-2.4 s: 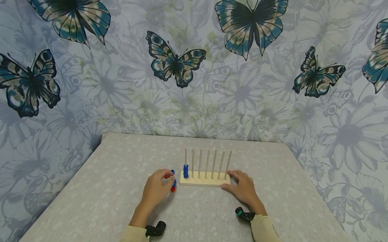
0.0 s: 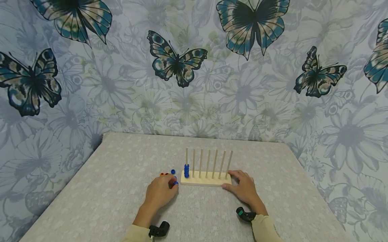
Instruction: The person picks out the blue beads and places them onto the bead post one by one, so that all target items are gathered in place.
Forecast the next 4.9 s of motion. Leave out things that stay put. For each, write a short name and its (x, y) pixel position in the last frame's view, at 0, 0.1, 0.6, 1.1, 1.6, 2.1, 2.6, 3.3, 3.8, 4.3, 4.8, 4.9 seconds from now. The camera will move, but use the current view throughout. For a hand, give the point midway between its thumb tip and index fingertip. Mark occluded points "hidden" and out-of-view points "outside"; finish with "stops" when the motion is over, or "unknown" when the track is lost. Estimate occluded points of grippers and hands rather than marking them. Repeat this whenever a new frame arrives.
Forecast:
blue bead: (176, 183) (176, 183) (175, 181) (174, 176) (170, 172) (168, 162) (169, 151) (174, 144) (179, 144) (183, 145) stops
left hand: (172, 183) (172, 183) (172, 182) (169, 176) (166, 171) (163, 160) (165, 151) (170, 144) (175, 144) (179, 145) (182, 146) (182, 147)

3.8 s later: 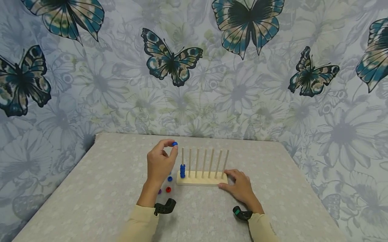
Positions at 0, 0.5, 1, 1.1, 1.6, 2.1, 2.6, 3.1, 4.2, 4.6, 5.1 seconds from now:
blue bead: (175, 144) (179, 145) (181, 146) (181, 146) (182, 146) (182, 147) (183, 148) (183, 149) (183, 149) (183, 164) (183, 164)
left hand: (171, 144) (175, 145) (177, 146) (178, 147) (178, 146) (180, 147) (179, 148) (180, 149) (180, 150) (180, 149) (176, 148)

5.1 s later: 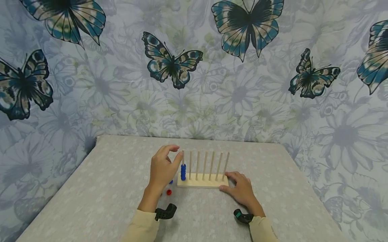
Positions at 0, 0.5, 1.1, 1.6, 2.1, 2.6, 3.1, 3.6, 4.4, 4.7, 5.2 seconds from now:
left hand: (176, 150) (169, 154) (168, 164) (167, 170) (167, 173) (166, 176) (166, 178) (166, 179) stops

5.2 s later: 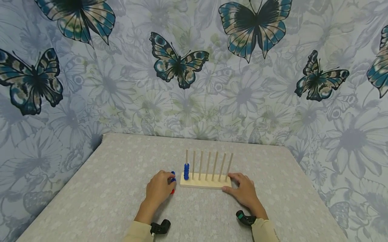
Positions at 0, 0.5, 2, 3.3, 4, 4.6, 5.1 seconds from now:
blue bead: (173, 179) (174, 179) (173, 171) (173, 152) (177, 148) (180, 147) (182, 148)
left hand: (170, 180) (171, 179) (169, 171) (170, 152) (175, 148) (177, 147) (180, 148)

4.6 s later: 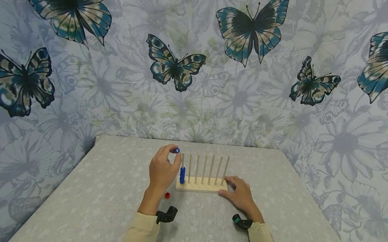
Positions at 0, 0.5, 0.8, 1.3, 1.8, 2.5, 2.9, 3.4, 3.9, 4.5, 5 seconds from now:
blue bead: (176, 151) (179, 151) (180, 151) (182, 151) (183, 152) (184, 152) (183, 153) (184, 153) (183, 159) (183, 167) (183, 167)

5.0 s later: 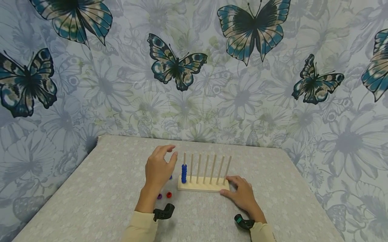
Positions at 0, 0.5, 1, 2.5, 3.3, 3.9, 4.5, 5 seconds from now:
left hand: (171, 150) (171, 156) (169, 162) (167, 176) (166, 177) (166, 177) (166, 177) (166, 172)

